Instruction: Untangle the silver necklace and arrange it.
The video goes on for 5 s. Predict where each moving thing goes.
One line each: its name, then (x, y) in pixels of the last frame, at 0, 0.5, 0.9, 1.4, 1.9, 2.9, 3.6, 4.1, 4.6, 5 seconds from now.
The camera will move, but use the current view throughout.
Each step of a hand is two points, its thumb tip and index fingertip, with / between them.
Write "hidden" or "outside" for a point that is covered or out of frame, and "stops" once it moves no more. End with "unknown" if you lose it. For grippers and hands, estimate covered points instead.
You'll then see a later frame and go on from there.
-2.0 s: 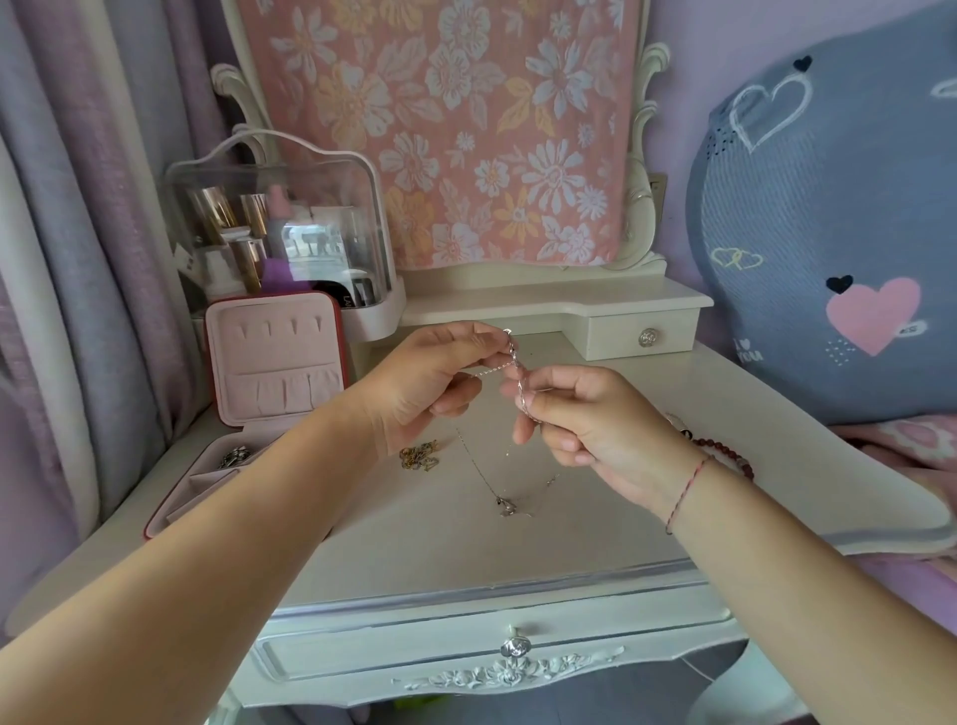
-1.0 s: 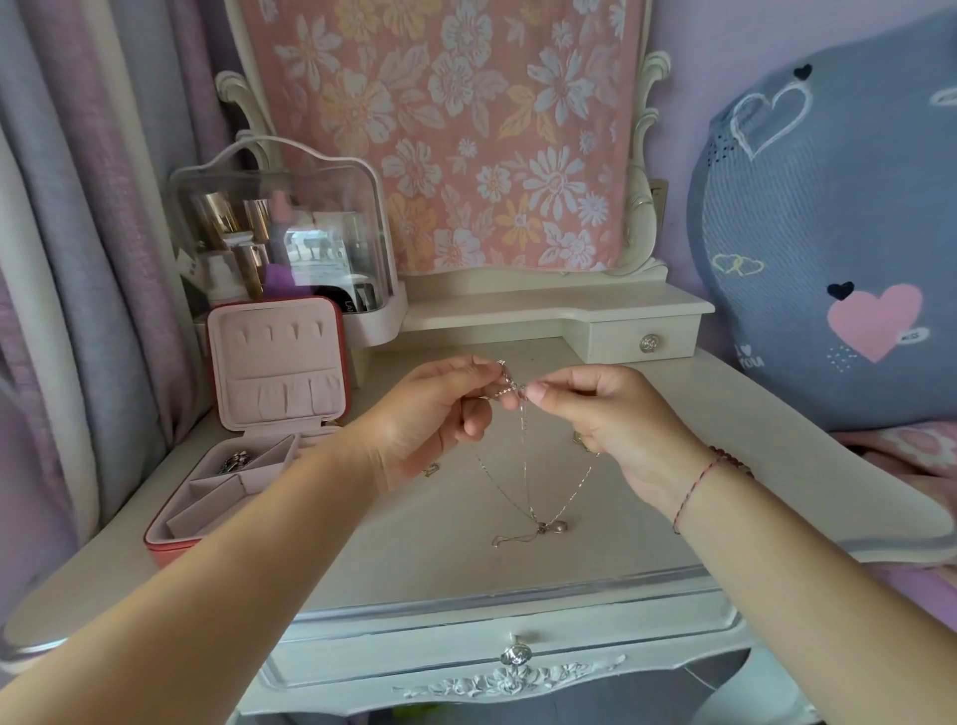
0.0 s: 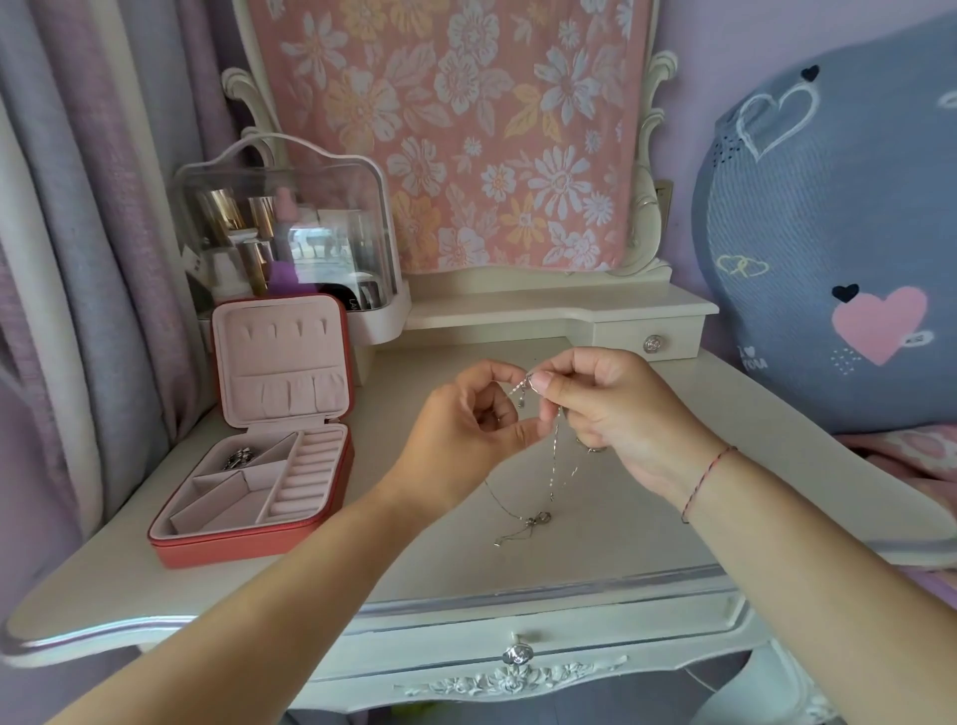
silver chain necklace: (550, 466) (555, 467) (555, 465) (554, 468) (554, 468) (511, 468) (516, 464) (527, 441) (525, 409) (517, 416)
left hand: (550, 423)/(529, 388) (529, 426)/(520, 394) (546, 396)/(523, 386) (501, 369)/(501, 355) (520, 408)/(502, 385) (511, 395)/(515, 402) (462, 370)/(461, 385) (416, 361)/(415, 373) (417, 367)/(416, 379) (461, 399)/(453, 410)
right hand: (533, 375)/(532, 384) (537, 382)/(536, 394) (538, 379)/(538, 395) (538, 381)/(535, 388) (537, 378)/(528, 385) (516, 389)/(516, 391) (566, 360)/(563, 378) (655, 331)/(650, 342) (696, 332)/(694, 350) (638, 343)/(643, 361)

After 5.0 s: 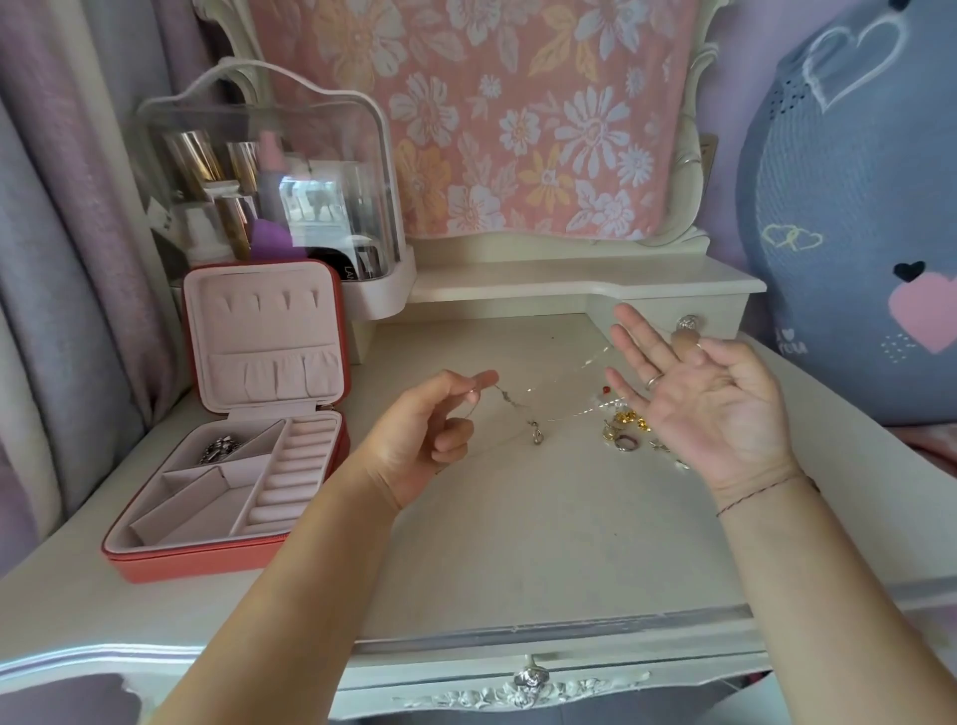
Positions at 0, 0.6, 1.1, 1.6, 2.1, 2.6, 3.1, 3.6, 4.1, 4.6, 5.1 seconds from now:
silver chain necklace: (541, 416) (530, 446) (513, 449) (527, 417) (533, 414) (527, 427) (530, 433) (521, 428) (526, 435) (531, 430) (529, 428)
left hand: (474, 392)/(465, 405) (504, 400)/(494, 437) (504, 399)/(494, 433) (512, 403)/(531, 409) (522, 403)/(532, 409) (517, 399)/(528, 403) (519, 402)/(525, 401) (506, 397)/(525, 399) (507, 392)/(509, 391) (505, 390)/(516, 394) (519, 391)/(524, 408)
right hand: (700, 332)/(701, 354) (560, 422)/(559, 422) (520, 441)/(516, 435) (548, 377)/(540, 376) (556, 370)/(551, 369) (519, 416)/(514, 405) (512, 410)/(517, 410) (533, 392)/(535, 401) (510, 412)/(511, 411) (531, 400)/(535, 405) (532, 398)/(525, 410)

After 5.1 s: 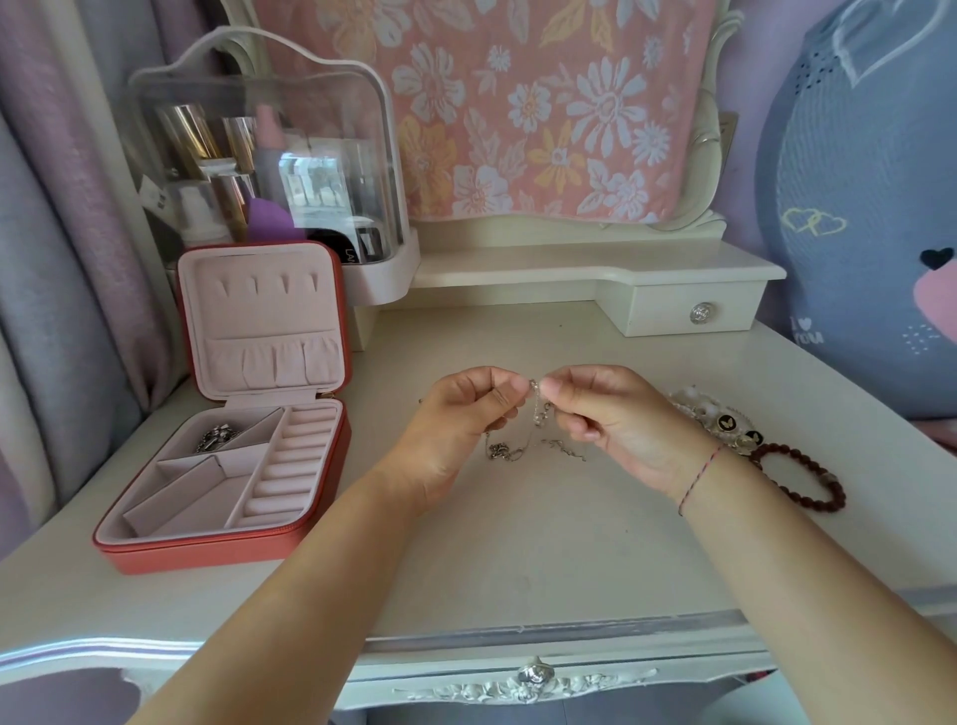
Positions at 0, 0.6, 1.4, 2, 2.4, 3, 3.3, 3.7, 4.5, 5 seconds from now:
left hand: (527, 380)/(532, 398) (518, 364)/(511, 392) (511, 366)/(524, 385) (499, 358)/(505, 385) (487, 347)/(493, 372) (482, 346)/(494, 376) (473, 344)/(486, 370) (480, 351)/(496, 379) (477, 346)/(486, 369) (491, 357)/(498, 386)
right hand: (541, 387)/(533, 400) (535, 411)/(538, 411) (529, 404)/(526, 398) (542, 379)/(549, 386) (548, 371)/(557, 382) (551, 367)/(560, 381) (554, 367)/(558, 378) (556, 362)/(562, 371) (596, 342)/(592, 353) (622, 329)/(594, 329)

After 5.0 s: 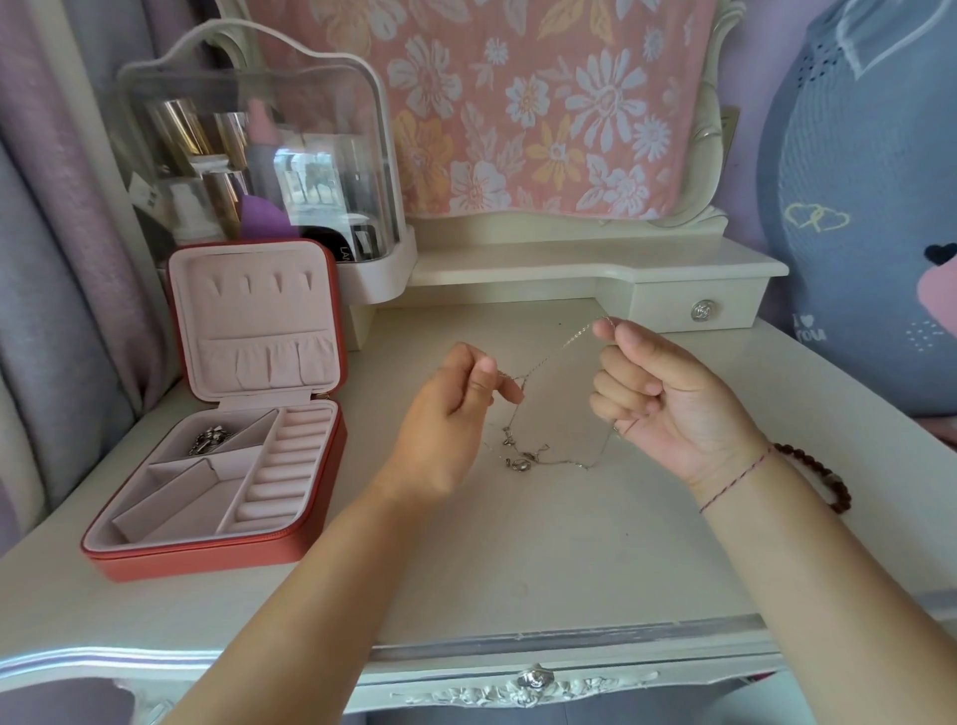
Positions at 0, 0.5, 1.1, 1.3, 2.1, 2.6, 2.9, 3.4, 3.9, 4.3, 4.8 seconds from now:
silver chain necklace: (529, 426) (534, 428) (529, 439) (531, 447) (525, 433) (525, 439) (533, 443) (539, 435) (546, 439) (551, 426) (551, 429)
left hand: (488, 358)/(496, 387) (492, 360)/(498, 394) (516, 384)/(485, 376) (512, 377)/(485, 373) (494, 366)/(458, 357) (510, 368)/(470, 361) (518, 376)/(481, 369) (510, 371)/(471, 368) (499, 384)/(491, 375) (474, 361)/(473, 373) (418, 317)/(466, 350)
right hand: (622, 329)/(593, 329) (616, 334)/(587, 329) (615, 338)/(611, 342) (583, 359)/(582, 365) (554, 377)/(559, 397) (514, 412)/(515, 404) (505, 395)/(509, 389) (526, 383)/(531, 388) (553, 375)/(552, 372) (590, 336)/(574, 363) (602, 331)/(578, 342)

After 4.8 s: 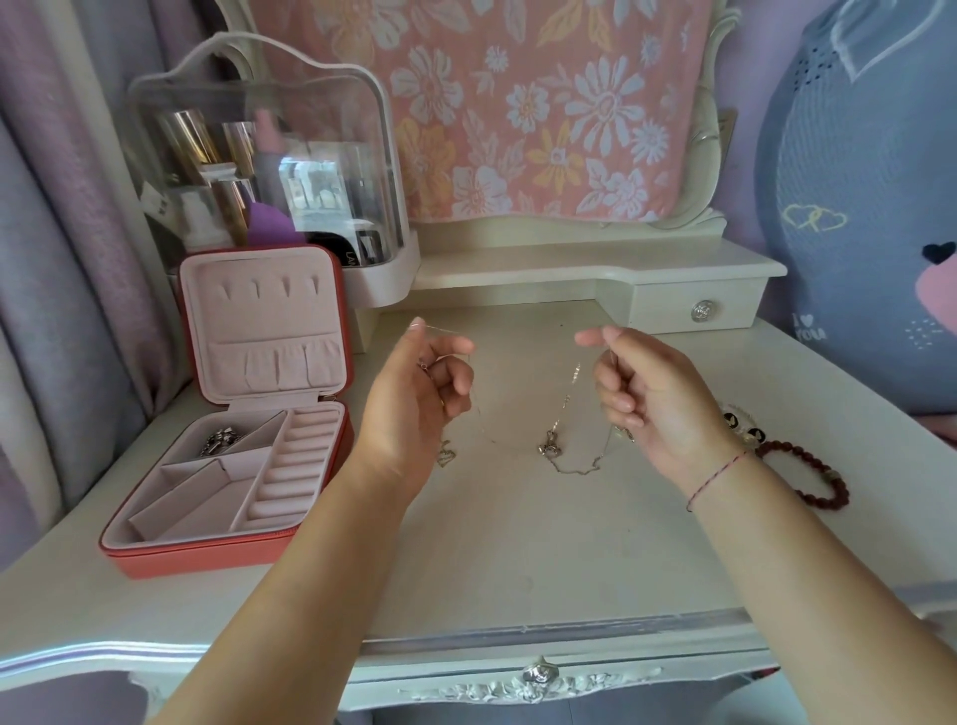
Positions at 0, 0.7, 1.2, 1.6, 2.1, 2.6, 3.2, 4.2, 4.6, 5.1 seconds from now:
silver chain necklace: (553, 428) (556, 458) (575, 461) (562, 447) (568, 410) (561, 416) (542, 419) (570, 397) (567, 394) (585, 396)
left hand: (423, 320)/(470, 351) (475, 420)/(481, 430) (544, 429)/(538, 430) (525, 374)/(537, 399) (544, 410)/(549, 401) (533, 385)/(547, 411) (533, 410)/(548, 373) (522, 407)/(536, 395) (504, 380)/(521, 377) (523, 397)/(534, 368)
right hand: (603, 331)/(579, 342) (617, 438)/(645, 476) (546, 449)/(550, 447) (546, 390)/(538, 408) (635, 323)/(623, 341) (635, 332)/(642, 361) (552, 406)/(544, 408) (628, 340)/(626, 348) (619, 346)/(622, 358) (630, 335)/(628, 346)

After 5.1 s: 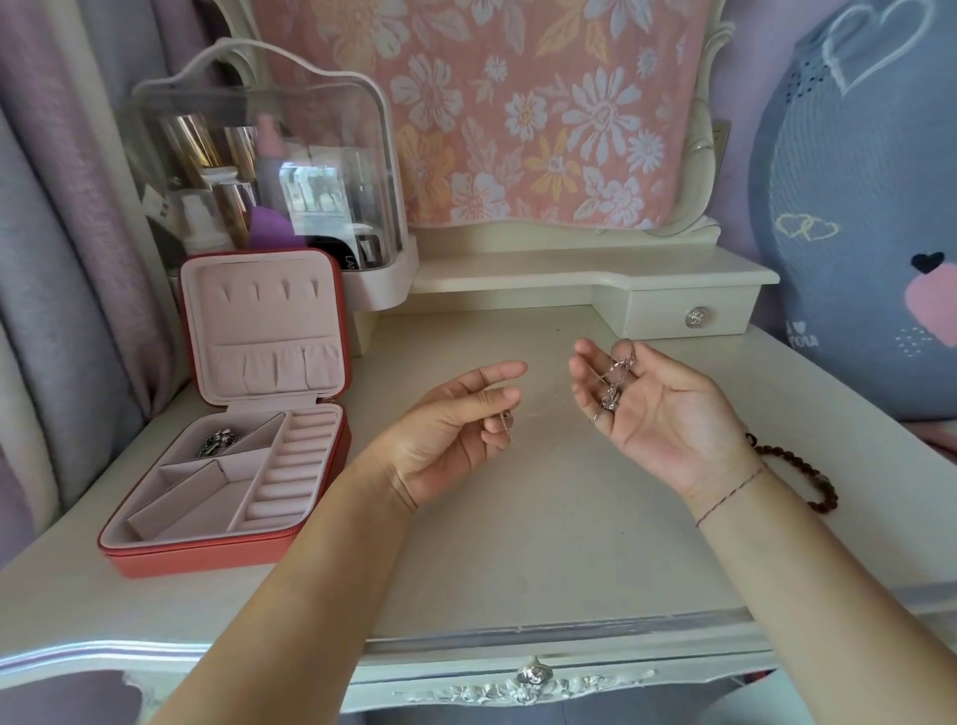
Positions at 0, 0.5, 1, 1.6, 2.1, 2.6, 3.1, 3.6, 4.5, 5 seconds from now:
silver chain necklace: (580, 401) (535, 447) (539, 446) (544, 442) (550, 427) (539, 401) (565, 389) (567, 395) (566, 436) (541, 379)
left hand: (520, 401)/(531, 372) (517, 400)/(541, 359) (530, 413)/(536, 361) (535, 417)/(539, 394) (487, 353)/(487, 374) (431, 322)/(440, 347) (448, 334)/(465, 305) (472, 361)/(481, 306) (497, 393)/(513, 363) (518, 419)/(534, 406)
right hand: (625, 341)/(622, 352) (546, 407)/(549, 441) (537, 429)/(531, 400) (558, 376)/(555, 387) (624, 334)/(616, 361) (691, 312)/(679, 324) (682, 350)/(665, 358) (688, 364)/(666, 372) (643, 324)/(631, 336) (632, 233)/(615, 247)

